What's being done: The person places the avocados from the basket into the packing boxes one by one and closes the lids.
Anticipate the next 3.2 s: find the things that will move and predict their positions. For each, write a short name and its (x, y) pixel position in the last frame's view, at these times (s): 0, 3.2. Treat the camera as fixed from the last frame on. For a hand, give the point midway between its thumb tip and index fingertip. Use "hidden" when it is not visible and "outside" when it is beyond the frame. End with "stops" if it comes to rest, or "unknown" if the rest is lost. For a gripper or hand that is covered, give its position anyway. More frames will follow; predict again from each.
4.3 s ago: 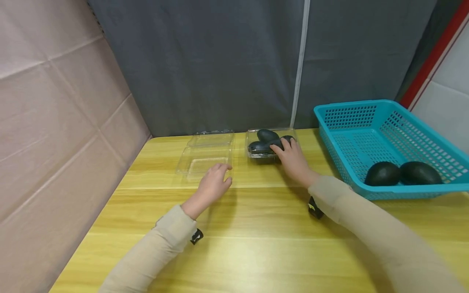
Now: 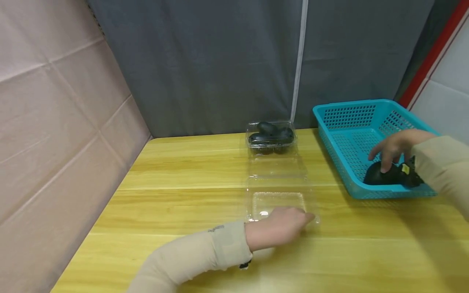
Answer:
left hand: (308, 227) (253, 202)

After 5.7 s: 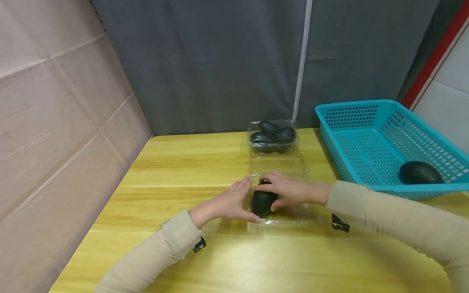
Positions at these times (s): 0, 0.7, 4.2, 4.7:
right hand: (262, 201) (288, 170) unknown

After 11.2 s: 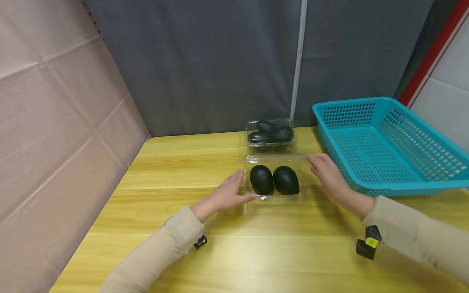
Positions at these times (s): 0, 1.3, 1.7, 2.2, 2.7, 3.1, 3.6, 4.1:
right hand: (310, 155) (311, 182) (309, 187) (308, 186) (307, 186) (309, 183) (301, 189) (299, 182)

